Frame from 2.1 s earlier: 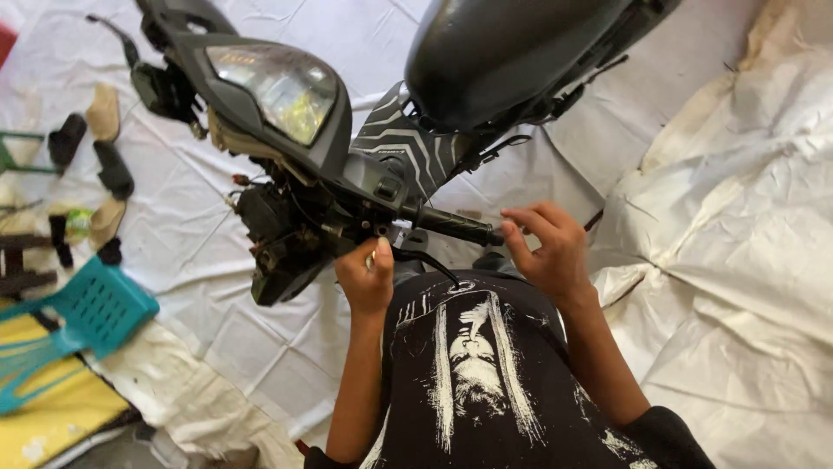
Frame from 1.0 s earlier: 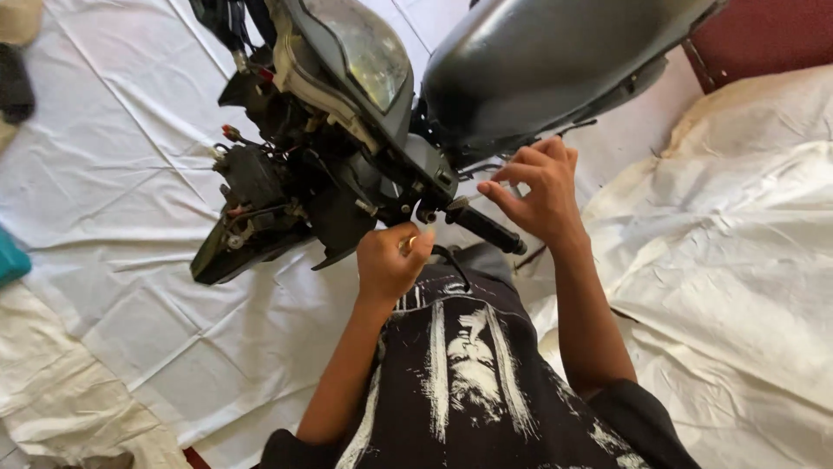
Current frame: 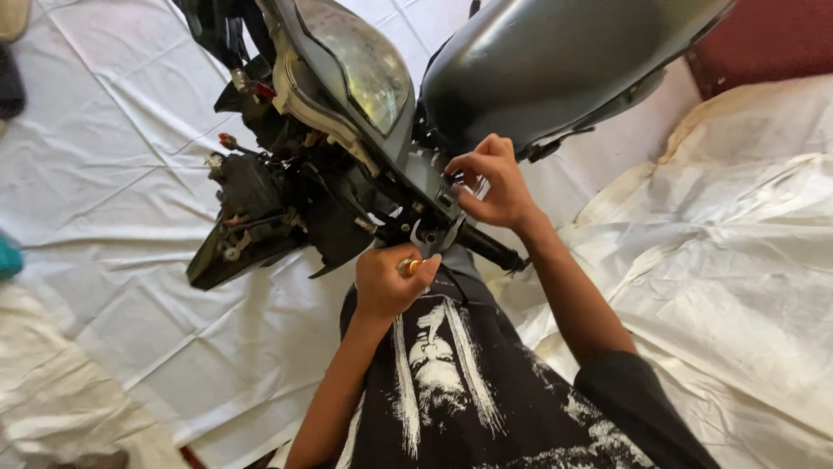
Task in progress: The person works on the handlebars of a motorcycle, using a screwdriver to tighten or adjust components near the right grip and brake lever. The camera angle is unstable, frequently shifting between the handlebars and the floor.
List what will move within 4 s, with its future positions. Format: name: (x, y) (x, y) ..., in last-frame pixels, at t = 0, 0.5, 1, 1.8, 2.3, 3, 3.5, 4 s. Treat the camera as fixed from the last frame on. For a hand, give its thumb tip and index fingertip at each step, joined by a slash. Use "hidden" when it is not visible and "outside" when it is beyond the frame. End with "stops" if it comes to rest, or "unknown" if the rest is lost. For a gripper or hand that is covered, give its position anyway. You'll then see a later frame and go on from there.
small thin-handled brush: (457, 208) (470, 193) (472, 198) (466, 201) (474, 192) (468, 213) (463, 196) (454, 218)
left hand: (441, 262)/(414, 279) (444, 266)/(418, 283) (444, 264)/(424, 282) (445, 267)/(426, 282) (444, 268)/(421, 290) (446, 275)/(421, 290) (436, 272)/(408, 285) (427, 268)/(397, 280)
right hand: (451, 189)/(450, 177) (464, 172)/(464, 163) (461, 180)/(460, 169) (450, 192)/(448, 185) (463, 178)/(464, 169) (454, 189)/(456, 184) (458, 168)/(460, 165) (459, 171)/(458, 168)

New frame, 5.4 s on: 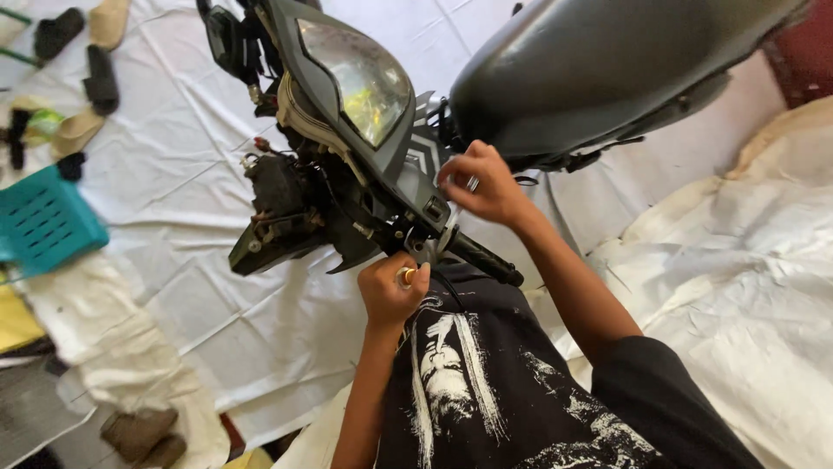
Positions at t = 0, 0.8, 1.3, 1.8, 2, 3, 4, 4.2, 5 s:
small thin-handled brush: (457, 211) (467, 215) (450, 207) (448, 210) (441, 205) (455, 208) (465, 202) (466, 203) (459, 216)
right hand: (443, 191)/(443, 184) (458, 183)/(461, 177) (443, 193)/(442, 189) (440, 202)/(439, 195) (435, 199)/(432, 193) (440, 191)/(441, 181) (461, 176)/(464, 170) (466, 173)/(471, 169) (454, 183)/(459, 177)

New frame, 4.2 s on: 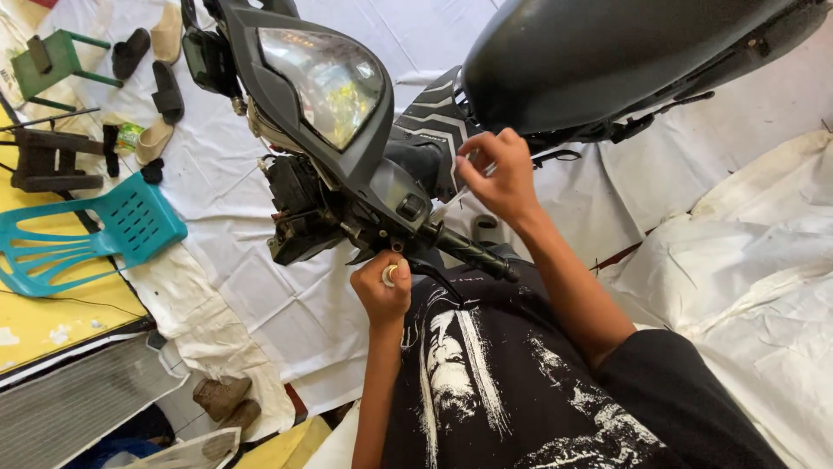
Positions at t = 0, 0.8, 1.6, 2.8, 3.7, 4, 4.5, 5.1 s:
small thin-handled brush: (456, 198) (449, 212) (431, 235) (445, 206) (429, 206) (426, 207) (426, 207) (436, 204)
right hand: (454, 167)/(457, 163) (441, 178)/(445, 172) (429, 186)/(435, 189) (441, 172)/(447, 164) (417, 187)/(414, 178) (414, 190)/(411, 180) (419, 192)/(415, 181) (436, 176)/(437, 166)

